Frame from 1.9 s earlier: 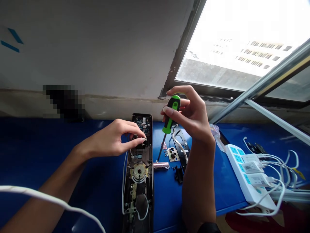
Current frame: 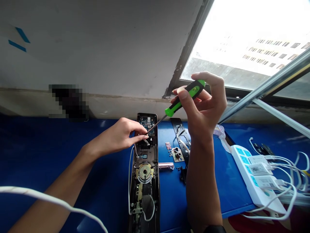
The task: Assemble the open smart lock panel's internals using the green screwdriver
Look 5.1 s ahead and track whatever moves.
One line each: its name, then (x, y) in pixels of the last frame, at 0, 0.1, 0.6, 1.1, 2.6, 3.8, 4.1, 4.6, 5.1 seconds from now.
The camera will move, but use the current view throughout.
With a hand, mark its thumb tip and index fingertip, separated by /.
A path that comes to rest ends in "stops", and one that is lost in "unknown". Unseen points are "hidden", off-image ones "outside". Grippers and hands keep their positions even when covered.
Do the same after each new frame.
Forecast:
green and black screwdriver: (177, 104) (176, 105) (172, 106) (173, 103) (143, 109) (141, 110) (141, 110) (140, 113) (142, 114)
left hand: (148, 138)/(149, 138) (148, 138)/(149, 138) (147, 139)/(148, 140) (148, 137)/(146, 137) (139, 124)/(145, 112) (139, 126)/(145, 116) stops
right hand: (180, 94)/(193, 79) (178, 95)/(192, 79) (175, 99)/(186, 78) (172, 99)/(184, 73) (151, 107)/(142, 82) (149, 105)/(142, 85) (152, 105)/(141, 85) (151, 107)/(140, 90) (146, 109)/(141, 94)

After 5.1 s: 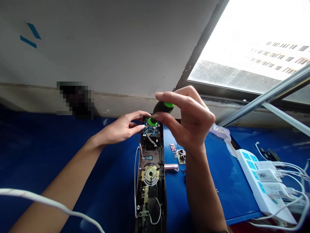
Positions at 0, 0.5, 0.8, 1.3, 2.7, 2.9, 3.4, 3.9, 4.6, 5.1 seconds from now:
green and black screwdriver: (156, 115) (154, 118) (153, 118) (196, 112) (173, 181) stops
small red circuit board: (173, 147) (173, 147) (173, 147) (173, 147) (173, 147) (173, 147) (173, 146) (167, 138) (149, 146) (149, 146)
short grey wire bundle: (151, 140) (151, 140) (151, 140) (151, 140) (151, 140) (151, 140) (151, 140) (151, 142) (145, 136) (145, 136)
left hand: (148, 126)/(152, 117) (148, 127)/(153, 117) (148, 127)/(153, 116) (152, 124)/(157, 114) (177, 162)/(176, 161) (177, 160)/(175, 160) (180, 162)/(175, 162) (149, 140)/(153, 141) (144, 135)/(149, 138) (144, 136)/(146, 141)
right hand: (161, 111)/(157, 95) (162, 112)/(157, 96) (155, 116)/(152, 98) (190, 111)/(218, 70) (173, 171)/(176, 167) (181, 152)/(178, 148) (170, 145)/(170, 138) (169, 138)/(169, 136) (151, 147)/(153, 148) (152, 146)/(153, 147)

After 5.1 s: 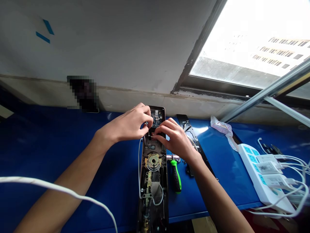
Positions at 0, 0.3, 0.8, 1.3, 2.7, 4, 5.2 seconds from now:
long white wire with connector: (139, 164) (139, 164) (139, 164) (139, 164) (139, 164) (134, 156) (141, 157)
short grey wire bundle: (148, 126) (148, 125) (149, 125) (149, 129) (149, 127) (153, 130) hidden
left hand: (147, 126)/(149, 131) (148, 126)/(150, 131) (149, 126)/(153, 129) (135, 128)/(139, 128) (149, 127)/(146, 123) (138, 131)/(130, 122) (144, 129)/(137, 126)
right hand: (154, 135)/(156, 136) (156, 136)/(156, 136) (155, 135)/(156, 135) (150, 127)/(153, 128) (156, 126)/(151, 125) (149, 132)/(143, 131) (150, 127)/(149, 130)

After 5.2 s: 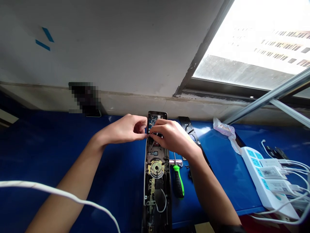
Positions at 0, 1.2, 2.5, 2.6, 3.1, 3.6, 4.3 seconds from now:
left hand: (148, 136)/(140, 134) (150, 130)/(143, 125) (151, 146)/(147, 136) (151, 147)/(146, 136) (152, 167)/(143, 149) (151, 196)/(143, 174) (153, 196)/(143, 178)
right hand: (153, 134)/(152, 137) (152, 133)/(151, 136) (151, 139)/(147, 137) (151, 140)/(147, 138) (156, 162)/(149, 159) (157, 207)/(154, 204) (164, 217)/(166, 224)

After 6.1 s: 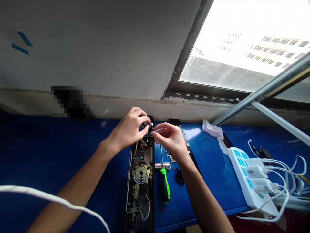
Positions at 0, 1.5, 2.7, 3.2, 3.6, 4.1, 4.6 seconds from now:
left hand: (148, 126)/(151, 125) (148, 128)/(150, 127) (149, 134)/(150, 136) (148, 145)/(152, 148) (149, 161)/(150, 167) (149, 186)/(147, 194) unknown
right hand: (153, 134)/(153, 132) (152, 137)/(150, 138) (153, 150)/(155, 141) (152, 152)/(157, 144) (153, 181)/(152, 156) (155, 221)/(157, 175) (154, 215)/(160, 167)

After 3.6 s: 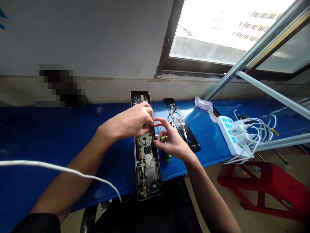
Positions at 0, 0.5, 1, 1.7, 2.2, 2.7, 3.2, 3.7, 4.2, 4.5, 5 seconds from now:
left hand: (150, 126)/(151, 132) (152, 145)/(151, 151) unknown
right hand: (155, 141)/(152, 122) (160, 167)/(157, 135) (159, 165)/(160, 130) (151, 113)/(153, 110) (141, 113)/(141, 111) (147, 110)/(140, 108) (138, 101)/(132, 100) (136, 106)/(134, 105) (136, 106)/(134, 106) (137, 106)/(135, 106) (138, 106)/(136, 108)

